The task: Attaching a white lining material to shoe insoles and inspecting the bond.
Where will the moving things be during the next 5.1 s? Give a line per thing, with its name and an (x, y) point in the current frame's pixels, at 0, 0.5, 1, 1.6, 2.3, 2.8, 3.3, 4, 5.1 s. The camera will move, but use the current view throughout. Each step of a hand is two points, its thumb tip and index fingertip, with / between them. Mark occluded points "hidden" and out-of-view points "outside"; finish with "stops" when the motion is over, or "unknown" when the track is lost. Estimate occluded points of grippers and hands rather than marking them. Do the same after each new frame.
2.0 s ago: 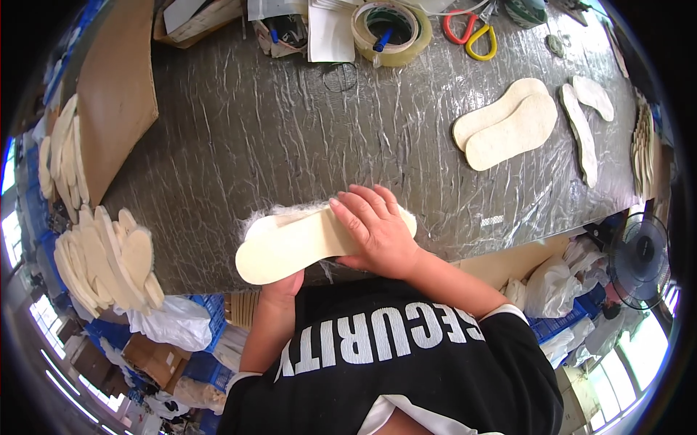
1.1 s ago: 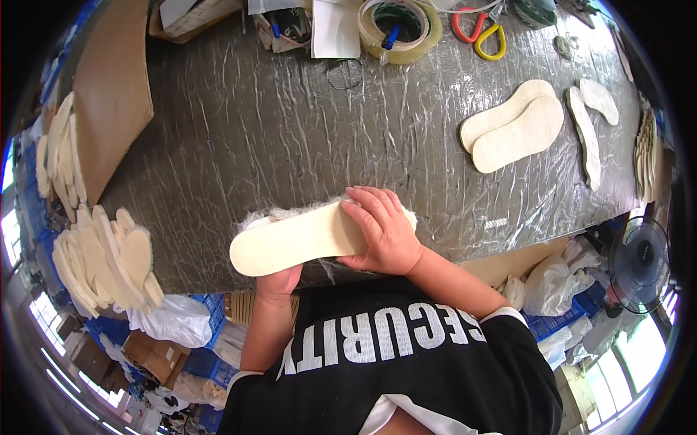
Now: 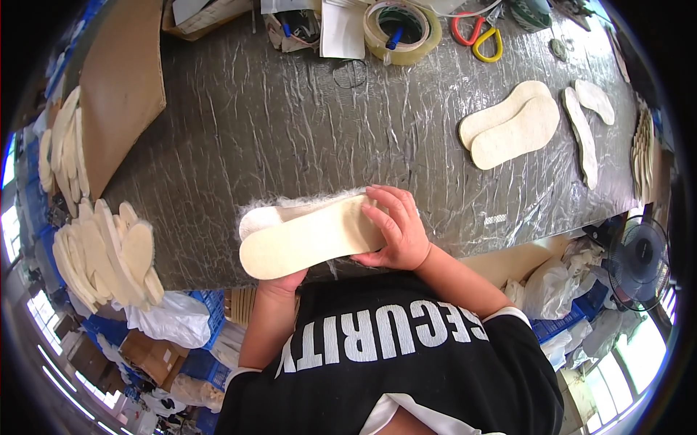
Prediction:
cream insole with white fleece lining: (321, 232) (329, 213) (373, 237) (380, 252) (371, 237) (376, 241) (380, 243) stops
left hand: (263, 229)/(285, 212) (260, 235)/(292, 209) (370, 250)/(377, 235) (376, 246)/(378, 243) (352, 237)/(355, 223) (360, 237)/(363, 233) (368, 235)/(368, 234) (365, 240)/(364, 222) (365, 230)/(362, 227)
right hand: (353, 256)/(364, 204) (373, 231)/(347, 226) (399, 222)/(360, 251) (402, 283)/(361, 253) (404, 250)/(394, 239) (407, 247)/(392, 231) (389, 251)/(389, 232) (397, 240)/(398, 231) (397, 242)/(396, 231)

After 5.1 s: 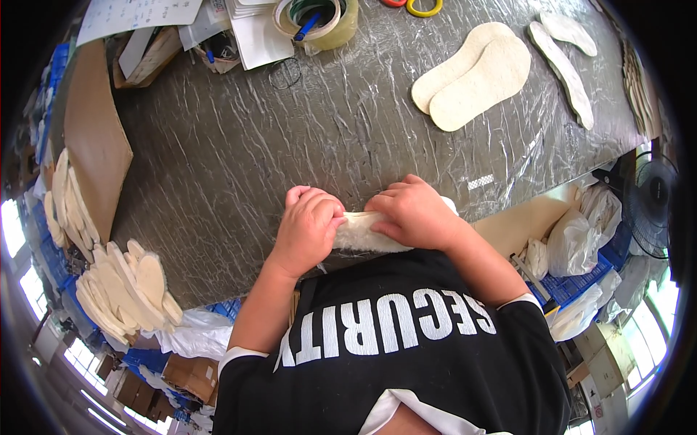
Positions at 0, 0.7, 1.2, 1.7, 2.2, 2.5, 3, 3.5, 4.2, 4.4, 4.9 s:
cream insole with white fleece lining: (362, 231) (366, 229) (367, 229) (370, 229) (383, 228) (391, 235) (392, 233) (400, 228) (397, 236) (396, 239) (396, 249)
left hand: (341, 220)/(336, 217) (312, 225)/(308, 208) (321, 226)/(309, 217) (322, 224)/(312, 219) (328, 226)/(323, 224) (336, 217)/(333, 217) (357, 216)/(352, 217) (373, 224)/(371, 222) (370, 234)/(373, 227) (373, 235)/(373, 232) (375, 233)/(374, 232)
right hand: (378, 226)/(375, 214) (373, 224)/(373, 217) (372, 226)/(373, 219) (368, 220)/(370, 213) (378, 216)/(377, 207) (389, 228)/(389, 214) (385, 231)/(391, 215) (395, 232)/(401, 220) (401, 237)/(410, 229) (400, 236)/(409, 227) (405, 249)/(412, 237)

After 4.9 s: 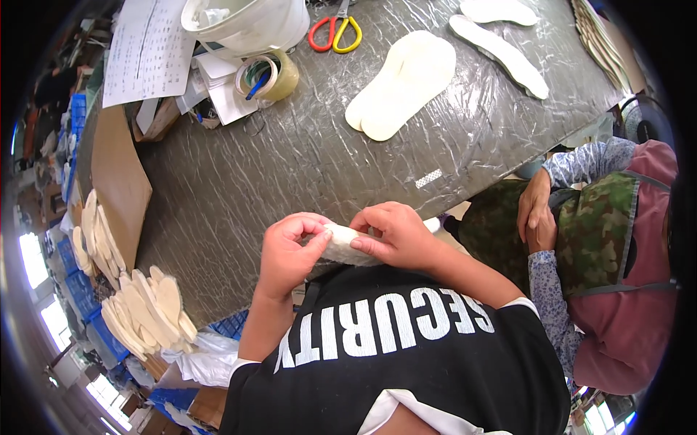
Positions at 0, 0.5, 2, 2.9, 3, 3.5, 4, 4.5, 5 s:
cream insole with white fleece lining: (346, 246) (353, 242) (392, 239) (369, 195) (364, 185) (364, 217) (350, 222) (341, 227) (340, 231)
left hand: (326, 234)/(325, 234) (331, 244)/(325, 232) (364, 253)/(365, 237) (371, 190)/(340, 156) (341, 176)/(311, 144) (316, 219)/(299, 208) (306, 229)/(294, 223) (301, 235)/(291, 234) (301, 236)/(295, 236)
right hand: (354, 245)/(359, 234) (365, 237)/(368, 230) (414, 233)/(404, 217) (359, 239)/(340, 154) (365, 213)/(330, 160) (338, 195)/(330, 196) (303, 214)/(311, 216) (304, 221)/(311, 220) (305, 227)/(312, 226)

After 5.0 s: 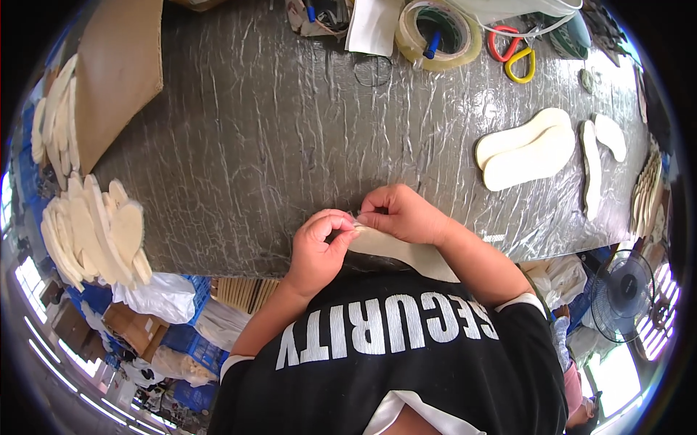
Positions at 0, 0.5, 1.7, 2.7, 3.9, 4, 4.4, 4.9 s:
cream insole with white fleece lining: (403, 250) (397, 257) (375, 246) (393, 232) (399, 227) (403, 262) (391, 239) (392, 256)
left hand: (353, 232)/(348, 230) (349, 236)/(344, 235) (311, 236)/(305, 231) (350, 246)/(343, 236) (374, 250)/(394, 226) (378, 260)/(400, 241) (372, 227)/(379, 196) (401, 223)/(423, 217)
right hand: (361, 223)/(366, 222) (365, 248)/(367, 231) (396, 254)/(406, 236) (412, 247)/(419, 197) (423, 243)/(410, 203) (427, 251)/(398, 229) (450, 237)/(429, 194) (426, 236)/(402, 204)

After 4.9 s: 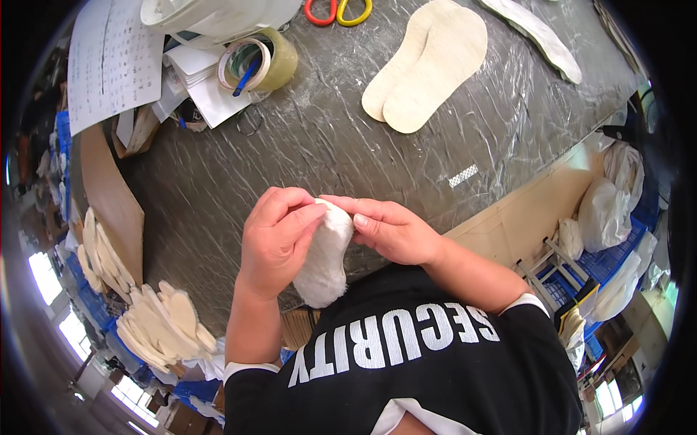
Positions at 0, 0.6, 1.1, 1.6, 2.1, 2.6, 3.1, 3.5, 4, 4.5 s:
cream insole with white fleece lining: (325, 252) (314, 248) (305, 256) (312, 259) (322, 245) (315, 251) (318, 253) (323, 261) (326, 268) (326, 271)
left hand: (318, 220)/(322, 206) (302, 217)/(306, 214) (295, 219)/(295, 209) (306, 236)/(306, 231) (326, 279)/(328, 264) (302, 238)/(301, 230) (306, 231)/(307, 227) (312, 246)/(312, 242) (314, 256)/(314, 253) (311, 260)/(310, 257)
right hand: (353, 219)/(323, 204) (316, 193)/(320, 199) (306, 200)/(310, 210) (309, 202)/(318, 202) (317, 188)/(320, 197) (324, 198)/(317, 196) (333, 243)/(339, 230) (346, 248)/(353, 244) (349, 256)/(359, 254) (348, 259)/(359, 260)

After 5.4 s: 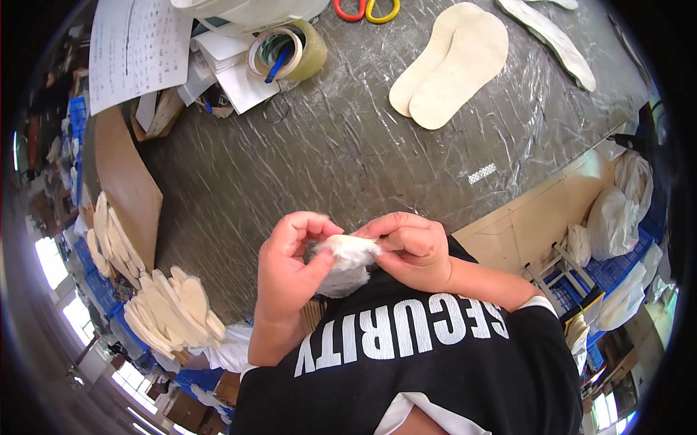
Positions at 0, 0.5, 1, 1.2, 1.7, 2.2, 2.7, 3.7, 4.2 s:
cream insole with white fleece lining: (346, 262) (327, 235) (329, 228) (333, 232) (343, 237) (360, 252) (375, 249) (426, 222) (427, 250)
left hand: (331, 250)/(329, 243) (278, 218)/(278, 201) (307, 242)/(300, 218) (309, 236)/(303, 226) (340, 244)/(329, 218) (353, 253)/(347, 234) (333, 236)/(324, 232) (365, 241)/(342, 181) (373, 259)/(376, 236)
right hand: (372, 253)/(381, 253) (331, 260)/(309, 187) (363, 234)/(309, 186) (368, 238)/(311, 193) (372, 244)/(329, 206) (369, 262)/(340, 233) (406, 276)/(390, 244) (413, 223)/(385, 232) (410, 252)/(386, 264)

